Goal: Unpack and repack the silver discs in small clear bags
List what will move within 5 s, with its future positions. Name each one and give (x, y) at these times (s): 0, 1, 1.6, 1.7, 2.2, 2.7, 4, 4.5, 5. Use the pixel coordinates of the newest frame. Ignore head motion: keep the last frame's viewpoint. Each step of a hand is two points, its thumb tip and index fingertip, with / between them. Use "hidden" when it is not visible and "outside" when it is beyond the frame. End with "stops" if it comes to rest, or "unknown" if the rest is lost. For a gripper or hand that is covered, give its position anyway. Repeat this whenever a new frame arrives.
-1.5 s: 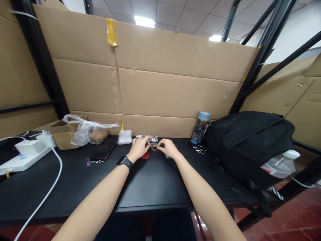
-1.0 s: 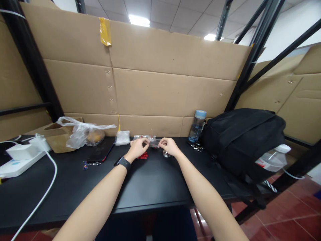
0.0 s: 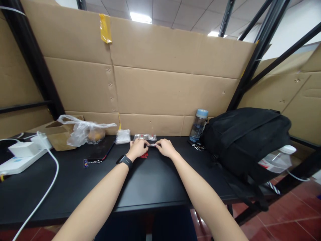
small clear bag of discs: (152, 145) (162, 139) (159, 136) stops
silver disc: (167, 153) (167, 153) (167, 153) (167, 153) (167, 151) (167, 150) (154, 140) (155, 142) (155, 146)
left hand: (147, 148)/(149, 146) (144, 147)/(145, 148) (141, 148)/(142, 150) (141, 147)/(142, 149) (144, 144)/(144, 144) (150, 144)/(151, 145) (151, 142)/(151, 142) (154, 143)/(154, 144) (154, 148)/(155, 145)
right hand: (157, 146)/(155, 146) (163, 143)/(162, 142) (160, 139)/(158, 137) (159, 139)/(158, 138) (167, 156)/(165, 148) (167, 157)/(166, 149) (154, 143)/(153, 142) (156, 143)/(156, 145) (157, 145)/(156, 146)

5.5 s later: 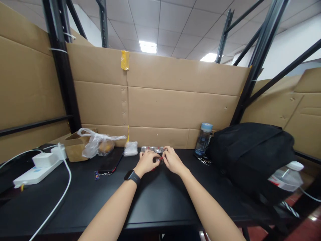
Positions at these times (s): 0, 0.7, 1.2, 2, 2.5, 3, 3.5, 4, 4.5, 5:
silver disc: (161, 160) (161, 161) (161, 161) (161, 161) (161, 161) (161, 161) (161, 161) (158, 159) (155, 157) (156, 152)
silver disc: hidden (174, 165) (174, 165) (173, 162) (162, 153) (161, 152) (161, 154) (162, 158) (161, 159) (163, 151)
small red peg: (161, 159) (162, 158) (162, 158) (162, 158) hidden hidden hidden hidden (154, 155) (155, 152)
left hand: (159, 161)/(160, 158) (151, 162)/(153, 164) (151, 161)/(152, 162) (155, 157)/(156, 157) (159, 154)/(159, 154) (159, 153)/(160, 153) (160, 153)/(159, 154) (161, 159)/(161, 158) (154, 156)/(154, 157) (154, 153)/(155, 153)
right hand: (165, 156)/(163, 157) (173, 170)/(172, 163) (175, 171)/(172, 162) (174, 167)/(172, 160) (162, 158)/(163, 149) (160, 159)/(161, 152) (162, 154)/(161, 156) (162, 156)/(162, 158) (163, 161)/(161, 159) (165, 153)/(165, 153)

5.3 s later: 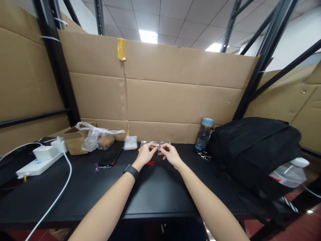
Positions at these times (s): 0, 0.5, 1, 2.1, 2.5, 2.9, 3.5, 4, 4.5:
silver disc: (157, 149) (159, 150) (168, 147) (168, 151) (167, 150) (164, 152) (164, 153) (164, 154) (162, 150)
silver disc: (160, 149) (160, 150) (168, 147) (169, 151) (168, 150) (165, 152) (165, 153) (164, 154) (163, 150)
small red peg: (156, 148) (157, 150) (166, 145) (167, 149) (166, 150) hidden hidden hidden hidden
small red peg: (160, 148) (163, 150) (170, 145) (170, 150) (168, 149) hidden hidden hidden hidden
left hand: (157, 148)/(158, 148) (155, 153)/(156, 149) (127, 145)/(127, 146) (161, 161)/(162, 157) (159, 161)/(163, 158) (159, 163)/(163, 159) (159, 164)/(164, 162) (155, 157)/(162, 152) (157, 151)/(158, 152)
right hand: (160, 149)/(161, 149) (159, 152)/(159, 145) (165, 147)/(166, 141) (165, 157)/(165, 150) (163, 157)/(165, 153) (163, 156)/(161, 155) (163, 152)/(165, 149) (166, 151)/(165, 151) (166, 152)/(165, 152)

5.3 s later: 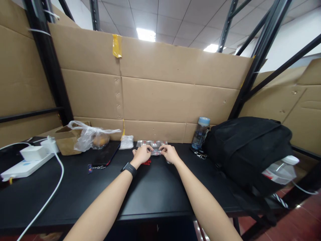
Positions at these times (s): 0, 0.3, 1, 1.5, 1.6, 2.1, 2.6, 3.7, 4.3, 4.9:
silver disc: (156, 151) (155, 153) (156, 152) (158, 154) (158, 154) (164, 145) (160, 143) (162, 141) hidden hidden
silver disc: (156, 151) (155, 153) (157, 152) (158, 154) (159, 154) (165, 145) (161, 143) (163, 141) hidden hidden
small clear zip bag: (156, 151) (155, 153) (156, 152) (157, 154) (157, 154) (163, 145) (160, 143) (164, 142) stops
silver disc: (169, 161) (169, 161) (169, 161) (169, 161) (169, 161) (169, 161) (169, 161) (170, 149) (166, 149) (162, 149)
small red peg: hidden hidden hidden hidden hidden hidden hidden hidden (157, 150) (152, 146)
left hand: (150, 154)/(152, 152) (152, 156)/(152, 154) (151, 150)/(151, 151) (153, 154)/(155, 154) (153, 155)/(156, 154) (149, 153)/(151, 153) (147, 153)/(149, 153) (148, 154)/(149, 157) (157, 150)/(156, 150) (154, 143)/(154, 140)
right hand: (162, 153)/(159, 151) (158, 159)/(157, 155) (161, 152)/(158, 149) (163, 153)/(161, 154) (163, 154)/(161, 153) (166, 144)/(165, 144) (164, 142)/(162, 142) (170, 150)/(168, 144) (165, 151)/(166, 144) (161, 152)/(163, 146)

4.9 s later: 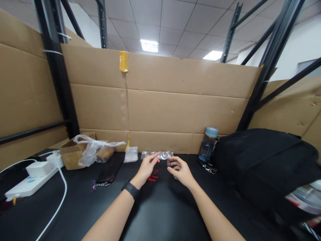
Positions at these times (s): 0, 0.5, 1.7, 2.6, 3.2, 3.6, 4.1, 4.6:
silver disc: (169, 163) (169, 164) (167, 165) (167, 166) (169, 167) (168, 172) (164, 187) (164, 187)
small red peg: (158, 161) (164, 164) (166, 166) (167, 166) (168, 168) (169, 172) (164, 186) (164, 186)
small red peg: hidden hidden hidden hidden hidden hidden (157, 173) (162, 165)
left hand: (160, 158)/(161, 154) (164, 164)/(165, 162) (164, 166)/(165, 162) (165, 165)/(167, 165) (166, 165)/(167, 165) (165, 170)/(167, 165) (157, 173)/(156, 174) (159, 166)/(161, 166)

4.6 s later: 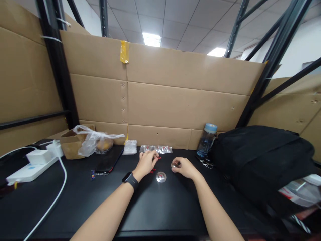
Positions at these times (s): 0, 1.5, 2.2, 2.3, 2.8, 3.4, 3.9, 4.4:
silver disc: (175, 165) (167, 156) (166, 157) (166, 157) (165, 157) (166, 155) (166, 156) (165, 158)
small red peg: (159, 158) (165, 157) (164, 157) (164, 157) (164, 157) (165, 155) (165, 156) (165, 158)
left hand: (157, 159)/(158, 158) (165, 157)/(165, 158) stops
right hand: (174, 170)/(173, 165) (166, 162)/(168, 153) (166, 162)/(167, 155) (166, 162)/(167, 155) (166, 163)/(166, 155) (166, 160)/(169, 155) (166, 160)/(168, 154) (166, 157)/(165, 157)

